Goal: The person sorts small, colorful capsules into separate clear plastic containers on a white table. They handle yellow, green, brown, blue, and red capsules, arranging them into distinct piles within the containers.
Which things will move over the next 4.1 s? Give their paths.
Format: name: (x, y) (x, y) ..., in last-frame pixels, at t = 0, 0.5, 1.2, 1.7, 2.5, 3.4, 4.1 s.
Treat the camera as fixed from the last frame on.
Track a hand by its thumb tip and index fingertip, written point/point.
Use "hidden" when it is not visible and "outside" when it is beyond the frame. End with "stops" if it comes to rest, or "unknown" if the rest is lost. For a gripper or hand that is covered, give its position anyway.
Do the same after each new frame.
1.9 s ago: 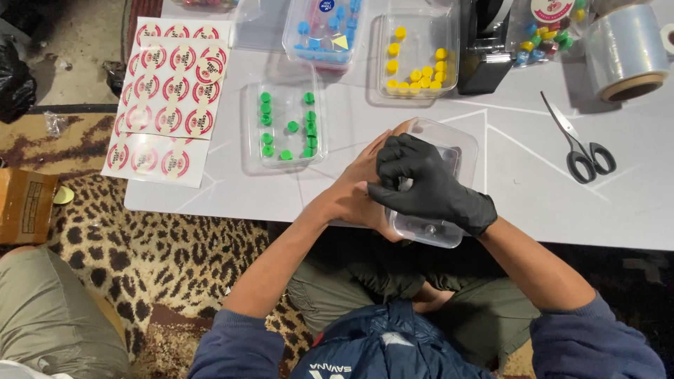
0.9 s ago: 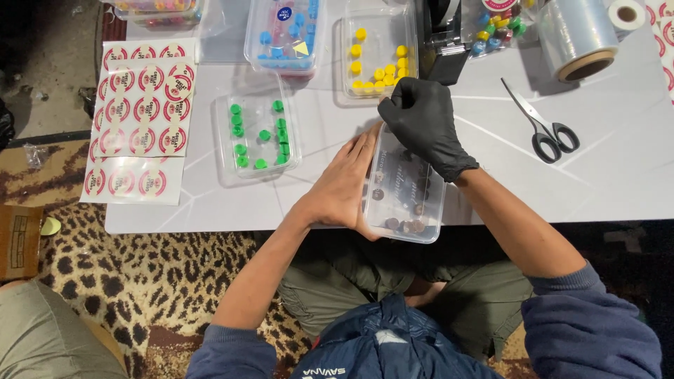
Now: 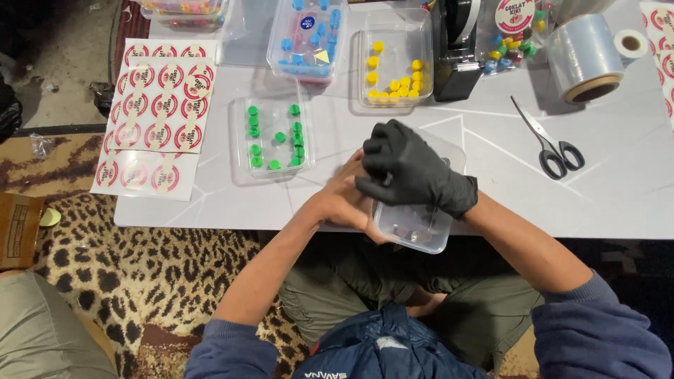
clear container of brown capsules: (419, 195) (422, 180) (422, 186) (420, 194) (422, 191) (431, 189) (435, 182)
clear plastic lid: (420, 192) (422, 180) (421, 184) (419, 189) (423, 187) (433, 184) (435, 174)
left hand: (391, 238)/(400, 160) (400, 219)/(398, 131) (389, 225)/(413, 170) (390, 237)/(402, 157) (398, 247)/(403, 135) (415, 253)/(410, 121) (416, 239)/(411, 111)
right hand: (352, 179)/(384, 178) (335, 222)/(369, 218) (351, 204)/(386, 198) (366, 139)/(382, 142) (405, 113)/(411, 119) (395, 96)/(411, 115) (428, 101)/(437, 118)

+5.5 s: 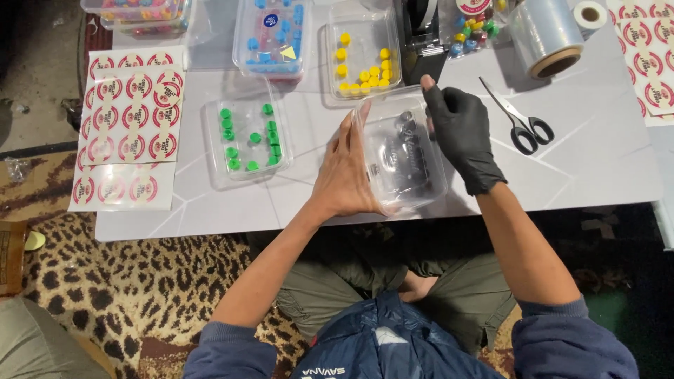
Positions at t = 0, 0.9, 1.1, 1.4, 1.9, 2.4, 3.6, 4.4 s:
clear container of brown capsules: (400, 163) (377, 150) (337, 162) (311, 177) (355, 188) (379, 170) (289, 155) (289, 155)
clear plastic lid: (400, 151) (521, 130) (471, 126) (390, 171) (397, 171) (397, 171) hidden hidden
clear container of green capsules: (249, 136) (249, 136) (249, 136) (249, 136) (249, 136) (249, 136) (229, 142) (207, 148)
left hand: (405, 217)/(365, 106) (385, 200)/(323, 113) (356, 212)/(274, 129) (348, 232)/(263, 139) (375, 251)/(333, 150) (389, 229)/(339, 132) (305, 176)/(231, 130) (251, 168)/(215, 138)
right hand: (422, 81)/(434, 120) (555, 125)/(543, 135) (500, 117)/(498, 122) (441, 126)/(429, 118) (478, 124)/(437, 126) (399, 211)/(419, 156) (226, 52)/outside (238, 78)/outside

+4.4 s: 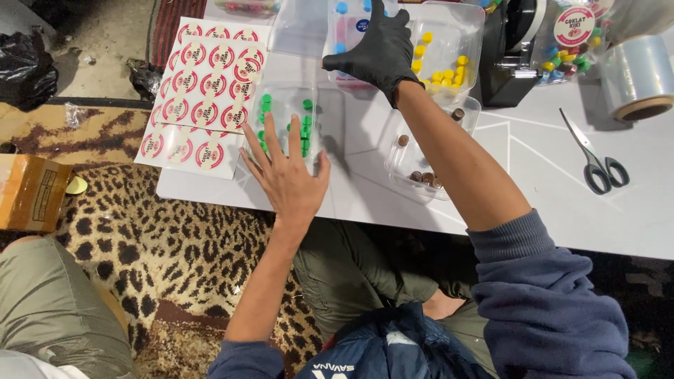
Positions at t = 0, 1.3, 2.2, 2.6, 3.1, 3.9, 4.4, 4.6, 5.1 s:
clear container of blue capsules: (356, 37) (479, 169) (487, 186) (491, 183) (488, 183) (489, 179) (459, 197) (456, 200) (459, 178)
clear lid with round blue sticker: (360, 29) (479, 164) (484, 183) (489, 179) (489, 180) (602, 164) (525, 175) (516, 186) (450, 171)
left hand: (320, 152)/(297, 117) (478, 238)/(442, 125) (469, 240)/(491, 120) (479, 239)/(478, 117) (470, 239)/(485, 119) (474, 238)/(485, 128) (458, 261)/(434, 158) (451, 268)/(433, 161) (449, 232)/(443, 147)
right hand: (322, 64)/outside (442, 123)/(451, 101) (465, 114)/(475, 116) (464, 107)/(469, 111) (456, 113)/(475, 117) (627, 50)/(622, 85) (559, 71)/(538, 91) (539, 171)/(540, 158) (503, 146)/(486, 136)

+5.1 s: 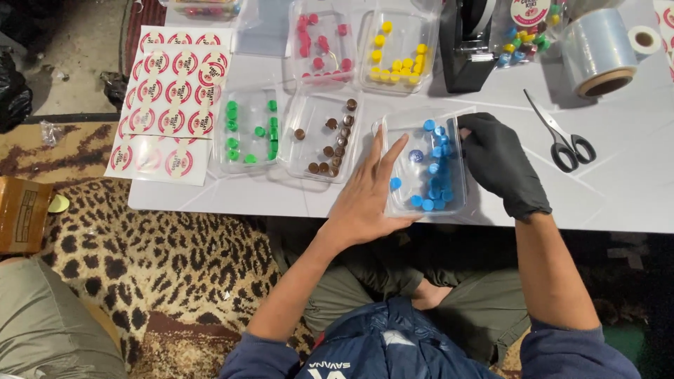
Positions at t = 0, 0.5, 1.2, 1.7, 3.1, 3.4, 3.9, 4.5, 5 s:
clear container of brown capsules: (322, 135) (322, 135) (324, 125) (318, 66) (321, 47) stops
clear container of blue capsules: (423, 166) (402, 135) (329, 140) stops
clear lid with round blue sticker: (421, 160) (403, 134) (336, 140) stops
clear container of red capsules: (322, 44) (326, 44) (354, 34) (502, 139) (492, 129) (478, 147) (459, 172) (475, 184) (481, 180)
clear plastic lid: (322, 41) (326, 41) (353, 31) (504, 137) (494, 128) (480, 145) (460, 170) (472, 182) (477, 179)
left hand: (420, 221)/(405, 136) (388, 177)/(375, 132) (338, 175)/(329, 160) (339, 113)/(331, 101) (359, 196)/(323, 149) (442, 235)/(424, 157) (451, 230)/(427, 120) (472, 245)/(459, 106) (475, 245)/(480, 105)
right hand: (469, 131)/(453, 122) (294, 32)/outside (311, 20)/(336, 22) (462, 162)/(515, 86) (395, 153)/(427, 115) (439, 183)/(480, 143) (434, 127)/(453, 100) (443, 104)/(456, 122) (455, 97)/(469, 113)

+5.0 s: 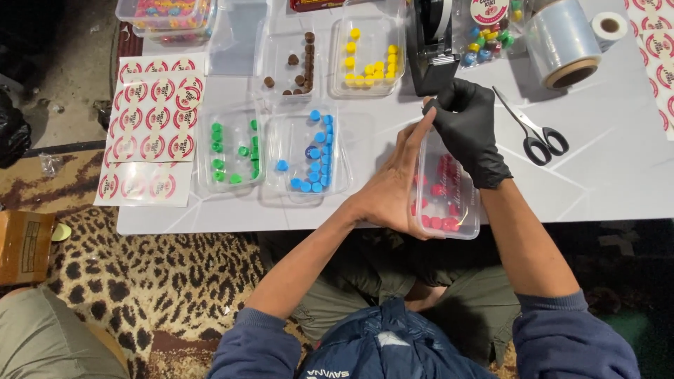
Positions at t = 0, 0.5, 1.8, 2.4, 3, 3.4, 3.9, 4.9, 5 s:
clear container of red capsules: (447, 181) (448, 185) (441, 177) (438, 173) (442, 170) (434, 171) (439, 162) (426, 140) (426, 138)
clear plastic lid: (449, 179) (451, 183) (443, 176) (440, 173) (444, 168) (435, 172) (439, 162) (431, 140) (432, 136)
left hand: (445, 246)/(435, 109) (445, 244)/(418, 101) (441, 239)/(397, 103) (429, 243)/(416, 109) (427, 240)/(403, 110) (424, 235)/(407, 109) (431, 231)/(402, 104) (447, 210)/(384, 99) (449, 209)/(382, 100)
right hand: (421, 100)/(436, 114) (414, 116)/(435, 138) (398, 93)/(414, 119) (392, 107)/(415, 119) (410, 94)/(419, 121) (431, 107)/(443, 130) (463, 116)/(466, 125) (459, 140)/(479, 161) (463, 136)/(482, 158)

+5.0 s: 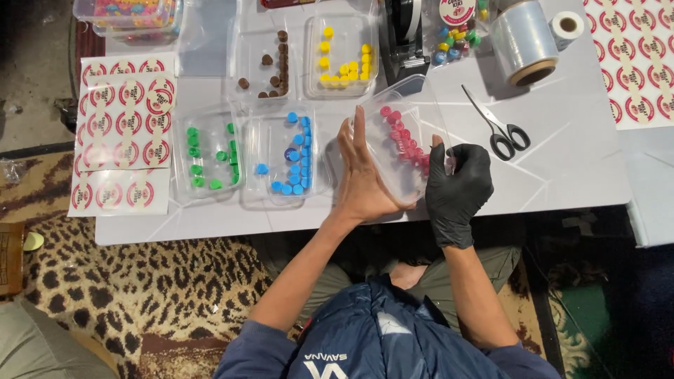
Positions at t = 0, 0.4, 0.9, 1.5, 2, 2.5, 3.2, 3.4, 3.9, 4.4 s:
clear container of blue capsules: (281, 155) (281, 155) (281, 155) (281, 155) (281, 155) (281, 155) (284, 157) (290, 156) (297, 152) (300, 142)
clear lid with round blue sticker: (289, 154) (289, 154) (289, 154) (289, 154) (289, 154) (289, 154) (288, 158) (293, 157) (295, 150) (297, 141)
clear container of red capsules: (400, 145) (409, 182) (404, 166) (391, 154) (379, 155) (374, 156) (369, 165) (368, 163) (367, 167) (374, 154)
clear plastic lid: (406, 141) (411, 178) (415, 155) (447, 140) (473, 138) (410, 167) hidden hidden hidden hidden
left hand: (424, 210)/(357, 111) (413, 235)/(344, 146) (405, 204)/(368, 117) (400, 183)/(345, 117) (395, 197)/(338, 149) (389, 198)/(353, 155) (326, 196)/(317, 179) (336, 199)/(319, 174) (313, 193)/(303, 177) (301, 186)/(304, 172)
right hand: (435, 140)/(453, 160) (420, 146)/(431, 135) (451, 86)/(465, 119) (524, 110)/(488, 143) (503, 90)/(501, 94) (431, 131)/(423, 112) (386, 130)/(380, 106) (381, 127)/(375, 103) (372, 229)/(367, 172) (372, 206)/(377, 171)

